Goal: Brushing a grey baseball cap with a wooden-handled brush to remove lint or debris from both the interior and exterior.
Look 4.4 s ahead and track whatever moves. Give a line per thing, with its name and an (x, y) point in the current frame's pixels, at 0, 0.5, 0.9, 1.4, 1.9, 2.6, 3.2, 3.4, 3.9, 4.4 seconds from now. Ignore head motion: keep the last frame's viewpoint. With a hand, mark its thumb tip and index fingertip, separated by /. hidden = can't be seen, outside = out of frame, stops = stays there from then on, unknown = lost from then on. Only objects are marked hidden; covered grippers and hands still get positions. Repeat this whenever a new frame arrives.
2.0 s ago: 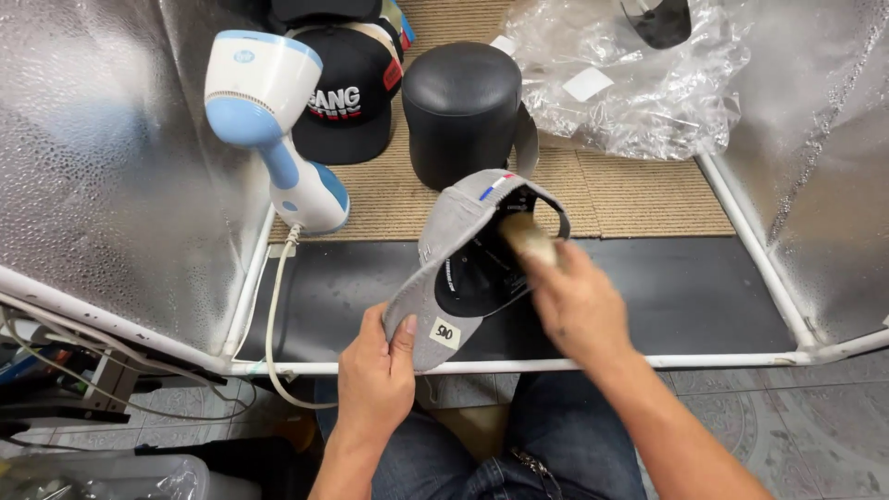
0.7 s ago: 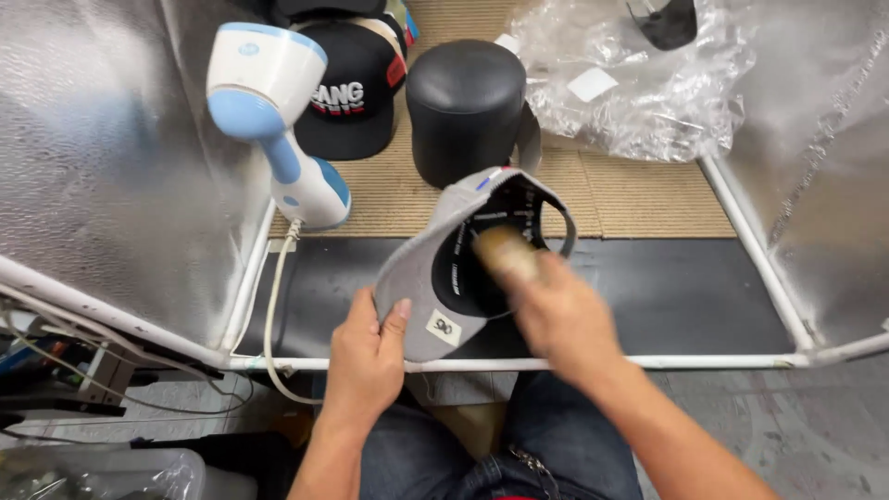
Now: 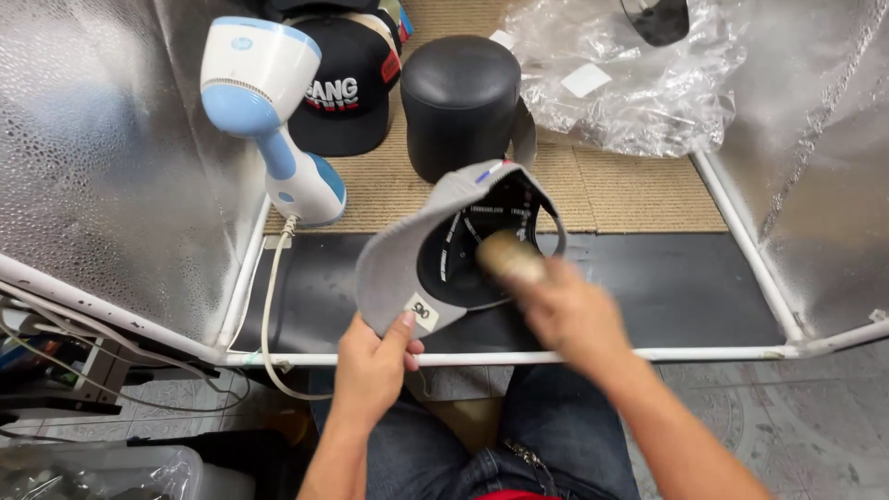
grey baseball cap: (458, 250) (473, 232) (517, 225) (521, 230) (523, 237) (514, 222) (522, 220) (527, 203) (517, 214) (514, 210)
wooden-handled brush: (513, 262) (537, 251) (510, 305) (503, 262) (489, 297) (504, 294) (490, 290) (499, 236) (476, 288) (495, 236)
left hand: (406, 314)/(404, 327) (430, 288)/(433, 296) (448, 224)/(441, 232) (459, 231)/(452, 238) (460, 240)/(455, 236) (456, 217)/(443, 223) (459, 217)/(444, 228) (457, 206)/(444, 220) stops
right hand: (529, 305)/(512, 282) (538, 288)/(527, 258) (542, 334)/(517, 298) (518, 290)/(502, 264) (500, 331)/(484, 310) (531, 320)/(516, 295) (516, 316)/(501, 297) (515, 265)/(506, 243) (496, 323)/(482, 298) (511, 264)/(500, 238)

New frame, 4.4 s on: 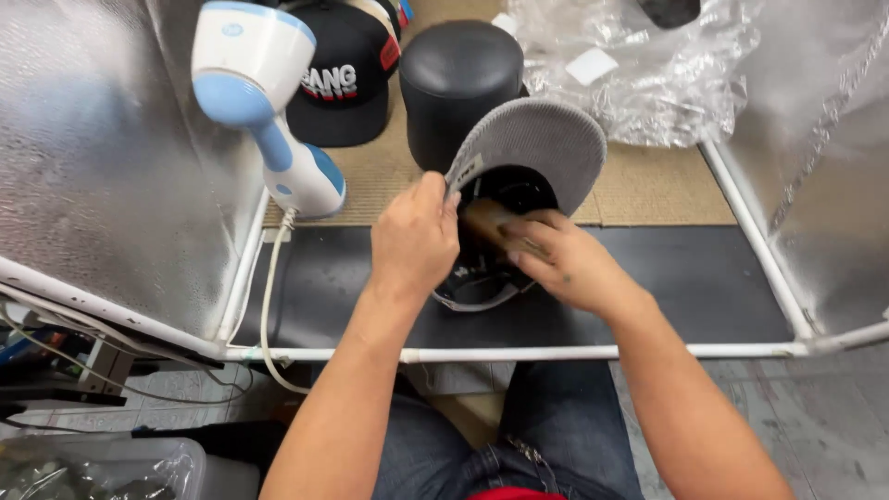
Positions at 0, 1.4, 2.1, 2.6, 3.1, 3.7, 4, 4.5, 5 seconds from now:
grey baseball cap: (517, 200) (521, 212) (536, 220) (533, 221) (538, 219) (543, 219) (533, 218) stops
wooden-handled brush: (497, 226) (492, 246) (491, 293) (542, 252) (514, 310) (500, 273) (546, 260) (503, 271) (489, 265)
left hand: (455, 194)/(440, 208) (467, 206)/(448, 217) (505, 192)/(514, 167) (507, 198)/(509, 176) (502, 190)/(501, 167) (507, 190)/(503, 166) (507, 196)/(499, 174) (498, 205)/(505, 180) (494, 197)/(502, 172)
right hand: (514, 255)/(503, 229) (490, 284)/(485, 260) (511, 329)/(499, 307) (550, 294)/(546, 260) (537, 346)/(522, 318) (504, 311)/(499, 284) (552, 302)/(550, 265) (532, 304)/(514, 271) (503, 308)/(493, 279)

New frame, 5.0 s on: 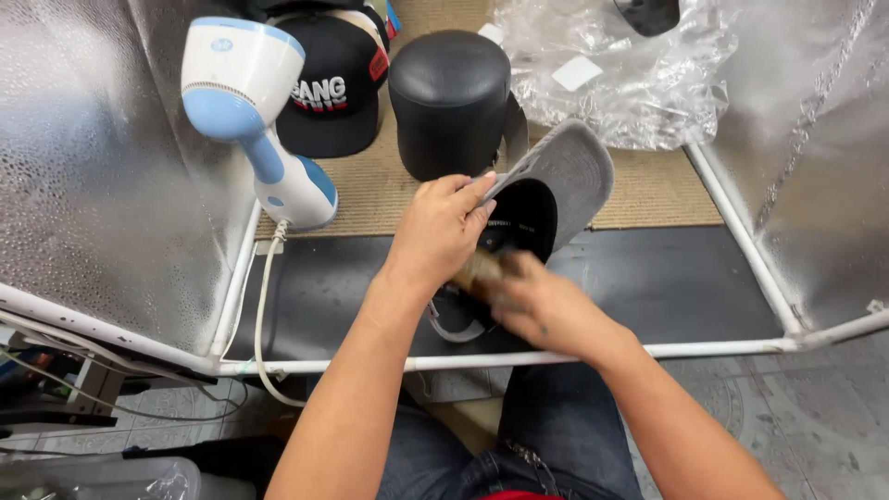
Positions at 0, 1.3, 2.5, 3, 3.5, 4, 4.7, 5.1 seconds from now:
wooden-handled brush: (482, 274) (509, 295) (504, 251) (492, 327) (506, 243) (487, 307) (500, 289) (492, 285)
left hand: (484, 206)/(492, 181) (508, 208)/(506, 183) (488, 199)/(482, 185) (489, 197)/(478, 185) (493, 201)/(485, 190) (490, 197)/(480, 187) (491, 204)/(476, 208) (495, 201)/(482, 206)
right hand: (497, 316)/(486, 287) (533, 338)/(521, 312) (515, 290)/(507, 260) (522, 360)/(504, 332) (499, 272)/(491, 232) (510, 331)/(494, 309) (522, 328)/(508, 304) (514, 315)/(505, 295)

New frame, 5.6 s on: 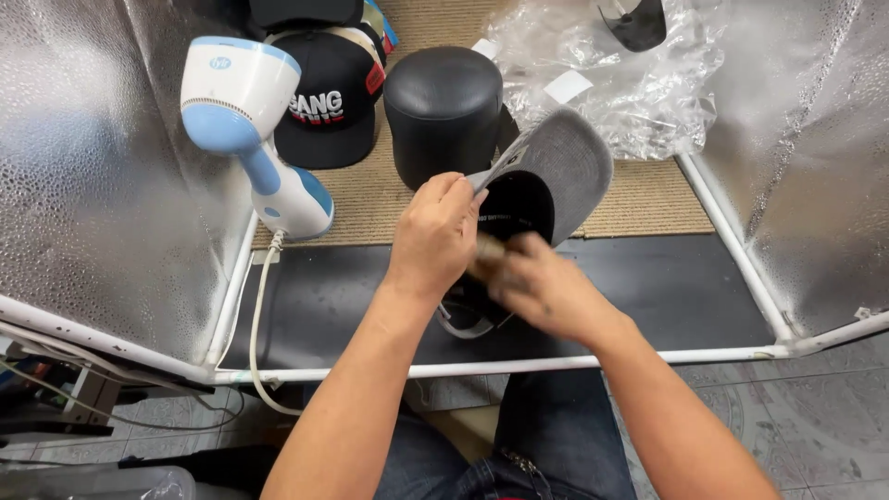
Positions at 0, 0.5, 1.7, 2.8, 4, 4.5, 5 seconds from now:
grey baseball cap: (522, 217) (519, 232) (516, 239) (477, 212) (479, 202) (488, 211) (483, 221)
wooden-handled brush: (490, 260) (464, 322) (530, 241) (468, 219) (468, 236) (461, 258) (491, 309)
left hand: (481, 192)/(466, 203) (490, 206)/(474, 214) (497, 213)/(486, 219) (428, 203)/(422, 210) (431, 187)/(425, 194) (437, 194)/(431, 203) (433, 198)/(429, 209)
right hand: (498, 296)/(496, 272) (476, 354)/(465, 336) (533, 279)/(533, 253) (479, 256)/(473, 228) (485, 270)/(485, 253) (483, 292)/(480, 277) (510, 334)/(503, 314)

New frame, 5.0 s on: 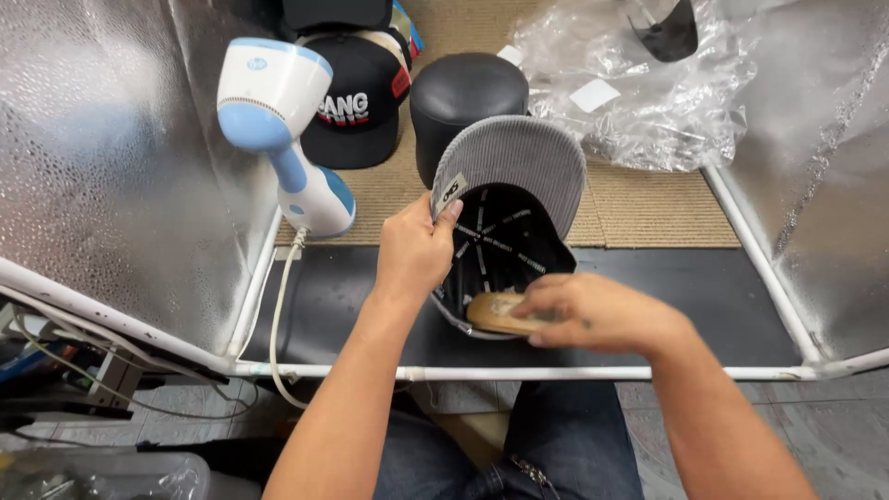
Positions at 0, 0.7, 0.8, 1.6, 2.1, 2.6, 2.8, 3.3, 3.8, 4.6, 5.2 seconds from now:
grey baseball cap: (503, 225) (496, 225) (485, 218) (471, 266) (461, 288) (466, 281) (467, 281) (465, 275) (461, 273) (467, 277) (464, 286)
wooden-handled brush: (507, 314) (498, 315) (509, 290) (479, 260) (507, 255) (538, 234) (494, 278) (517, 255) (517, 260) (467, 296) (494, 261)
left hand: (454, 200)/(448, 212) (446, 206)/(439, 215) (430, 200)/(434, 213) (419, 323)/(411, 317) (411, 346)/(396, 333) (404, 344)/(393, 324) (410, 347)/(402, 324) (407, 330)/(402, 310) (405, 331)/(395, 313) (414, 330)/(406, 316) (418, 340)/(414, 321)
right hand: (526, 340)/(519, 320) (520, 341)/(508, 321) (529, 319)/(518, 294) (496, 298)/(488, 266) (520, 288)/(511, 255) (545, 275)/(535, 246) (515, 320)/(494, 293) (535, 301)/(519, 273) (546, 301)/(520, 265) (512, 313)/(485, 284) (510, 302)/(497, 273)

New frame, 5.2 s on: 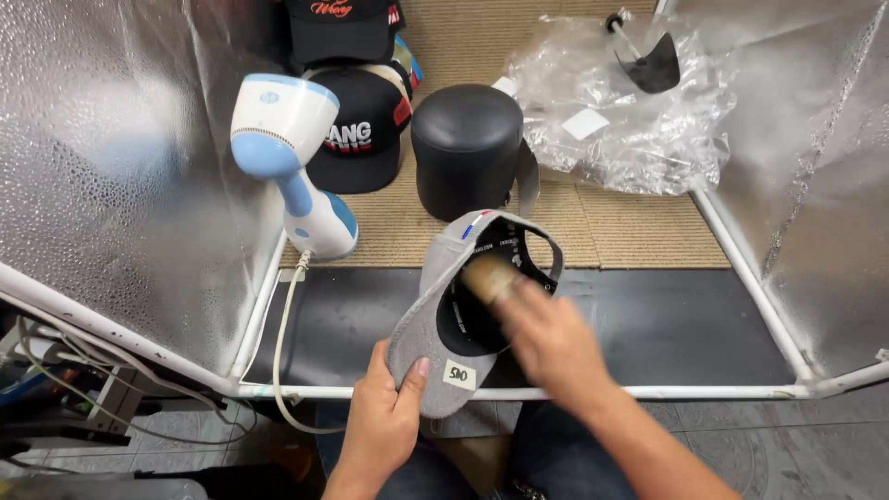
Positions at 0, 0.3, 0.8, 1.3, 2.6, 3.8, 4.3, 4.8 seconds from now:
grey baseball cap: (467, 308) (471, 310) (474, 308) (468, 303) (460, 306) (495, 264) (514, 266) (517, 268)
wooden-handled brush: (496, 285) (512, 272) (516, 279) (507, 295) (527, 265) (501, 284) (548, 263) (523, 261)
left hand: (422, 360)/(418, 342) (426, 362)/(425, 347) (423, 358)/(420, 335) (417, 353)/(412, 328) (399, 352)/(358, 301) (471, 328)/(464, 327) (474, 331)/(467, 332) (478, 334)/(470, 339)
right hand: (512, 325)/(499, 296) (526, 314)/(514, 284) (539, 318)/(517, 290) (527, 335)/(512, 308) (548, 297)/(536, 271) (509, 307)/(504, 285) (551, 291)/(541, 269) (533, 283)/(525, 256)

